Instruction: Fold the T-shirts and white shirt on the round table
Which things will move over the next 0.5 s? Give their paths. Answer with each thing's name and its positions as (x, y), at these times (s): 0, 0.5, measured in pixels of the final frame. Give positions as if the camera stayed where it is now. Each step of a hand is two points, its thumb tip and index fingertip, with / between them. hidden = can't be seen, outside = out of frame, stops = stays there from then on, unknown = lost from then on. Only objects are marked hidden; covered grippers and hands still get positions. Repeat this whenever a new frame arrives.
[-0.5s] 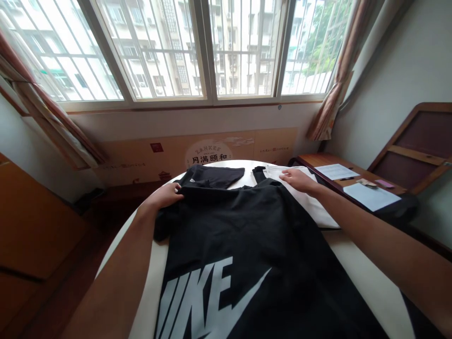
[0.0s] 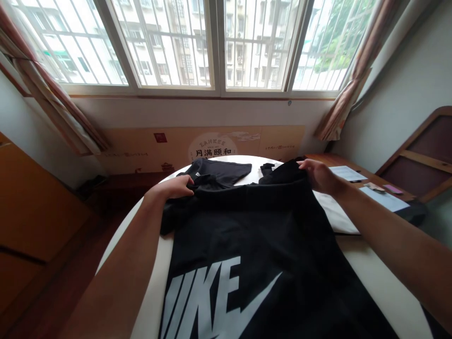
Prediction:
right hand: (295, 167)/(295, 174) (285, 198)/(284, 185)

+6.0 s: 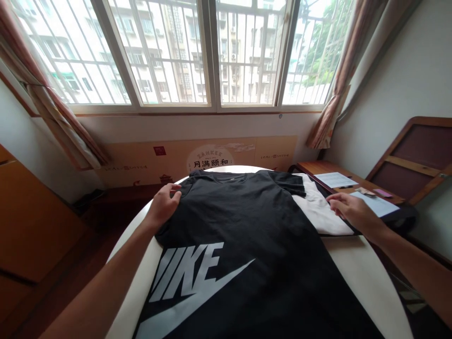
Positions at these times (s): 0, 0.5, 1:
left hand: (180, 194)/(182, 190) (188, 202)/(189, 196) (189, 204)/(189, 197)

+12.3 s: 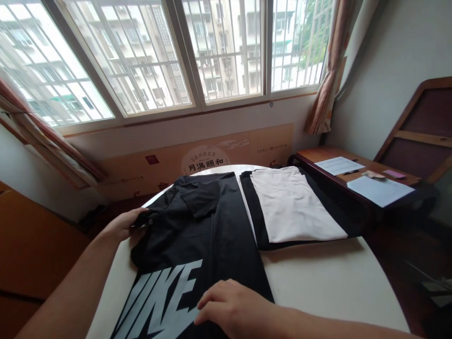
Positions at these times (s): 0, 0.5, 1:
black Nike T-shirt: (201, 252) (197, 260) (219, 256)
left hand: (146, 203)/(148, 211) (177, 169)/(175, 172) (243, 183)/(238, 190)
right hand: outside/(192, 327) outside/(195, 330) outside

